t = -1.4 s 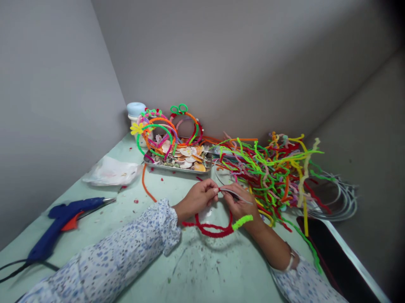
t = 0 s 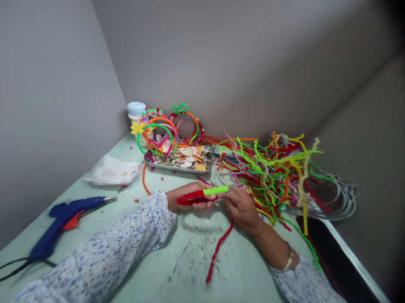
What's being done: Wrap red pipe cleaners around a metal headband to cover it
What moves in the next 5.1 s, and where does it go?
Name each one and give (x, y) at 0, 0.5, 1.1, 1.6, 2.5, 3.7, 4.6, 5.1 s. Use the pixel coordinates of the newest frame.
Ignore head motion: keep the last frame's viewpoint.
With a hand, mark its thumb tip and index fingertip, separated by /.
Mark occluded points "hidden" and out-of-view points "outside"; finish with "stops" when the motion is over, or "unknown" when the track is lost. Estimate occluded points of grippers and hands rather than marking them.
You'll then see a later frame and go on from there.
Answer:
metal headband partly wrapped in red and green: (187, 198) (180, 191) (200, 225) (201, 231) stops
red pipe cleaner: (224, 237) (226, 238) (236, 209) (236, 211) (236, 213) (235, 184) (239, 180) (238, 184)
left hand: (218, 199)/(215, 201) (215, 202)/(215, 202) (219, 188)/(217, 189) (220, 190)/(218, 191) (220, 191)/(218, 192) (220, 190)/(217, 191) (218, 190)/(218, 194) (219, 190)/(218, 196)
right hand: (224, 197)/(218, 198) (224, 200)/(217, 199) (232, 188)/(229, 186) (224, 189)/(221, 193) (222, 194)/(222, 196) (224, 195)/(222, 196) (224, 196)/(222, 198) (224, 198)/(221, 201)

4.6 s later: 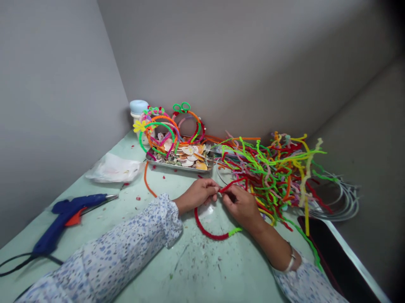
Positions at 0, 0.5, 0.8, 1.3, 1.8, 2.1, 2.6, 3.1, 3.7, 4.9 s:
red pipe cleaner: (240, 180) (239, 184) (239, 184) (239, 183) (239, 185) (240, 186) (240, 187) (240, 192) (245, 225) (238, 230)

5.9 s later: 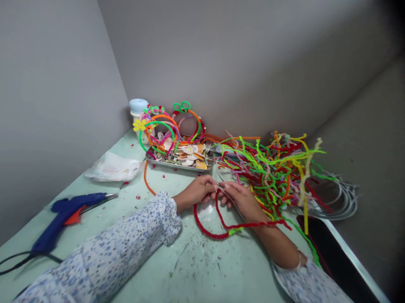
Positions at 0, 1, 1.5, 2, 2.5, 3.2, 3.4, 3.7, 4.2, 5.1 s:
red pipe cleaner: (238, 226) (237, 219) (245, 220) (242, 219) (232, 208) (233, 210) (232, 207) (233, 205) (233, 205) (232, 175)
right hand: (224, 186)/(218, 185) (228, 184)/(220, 183) (225, 187)/(220, 182) (229, 184)/(222, 180) (228, 183)/(221, 181) (228, 185)/(222, 180) (228, 185)/(223, 180) (228, 186)/(223, 180) (228, 185)/(222, 180) (235, 183)/(228, 177)

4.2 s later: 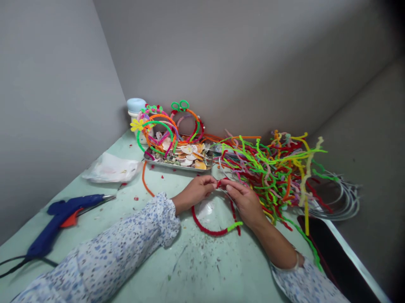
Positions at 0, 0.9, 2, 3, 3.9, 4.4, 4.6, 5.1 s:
metal headband partly wrapped in red and green: (199, 226) (196, 228) (180, 229) (181, 248) (189, 244) (198, 237) stops
red pipe cleaner: (232, 206) (232, 176) (228, 176) (205, 165) (207, 164) (211, 161) stops
left hand: (220, 186)/(218, 188) (222, 188)/(218, 192) (225, 188)/(224, 194) (197, 197)/(197, 199) (201, 200)/(199, 201) (206, 197)/(204, 196) stops
right hand: (227, 187)/(221, 181) (234, 185)/(227, 178) (223, 191)/(217, 187) (202, 197)/(201, 195) (206, 192)/(205, 199) (211, 187)/(211, 195) stops

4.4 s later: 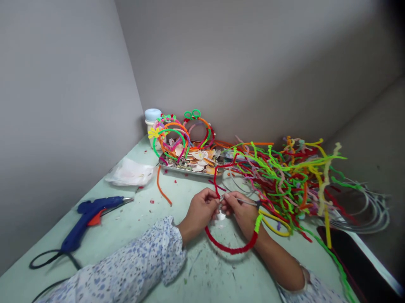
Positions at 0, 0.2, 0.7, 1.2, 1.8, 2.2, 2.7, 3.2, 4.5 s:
red pipe cleaner: (224, 166) (223, 166) (224, 167) (225, 167) (227, 165) (227, 165) (227, 164) (227, 164) (240, 172)

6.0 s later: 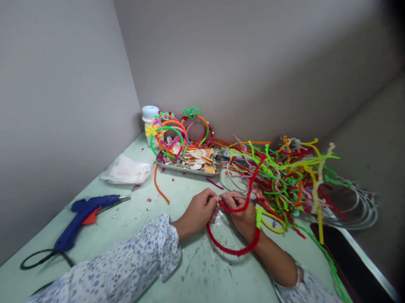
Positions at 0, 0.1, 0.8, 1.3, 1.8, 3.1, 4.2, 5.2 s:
metal headband partly wrapped in red and green: (214, 242) (213, 242) (209, 234) (209, 233) (209, 239) (212, 238) (209, 237) (205, 230)
red pipe cleaner: (248, 198) (251, 204) (242, 184) (247, 184) (246, 187) (247, 188) (250, 188) hidden
left hand: (220, 198)/(219, 204) (219, 198)/(219, 204) (214, 192)/(213, 200) (213, 192)/(213, 200) (215, 194)/(215, 202) (219, 196)/(217, 199) (220, 197)/(216, 199) (221, 200)/(217, 201)
right hand: (225, 194)/(221, 200) (224, 194)/(220, 199) (219, 202)/(217, 194) (226, 196)/(220, 195) (218, 199)/(216, 197) stops

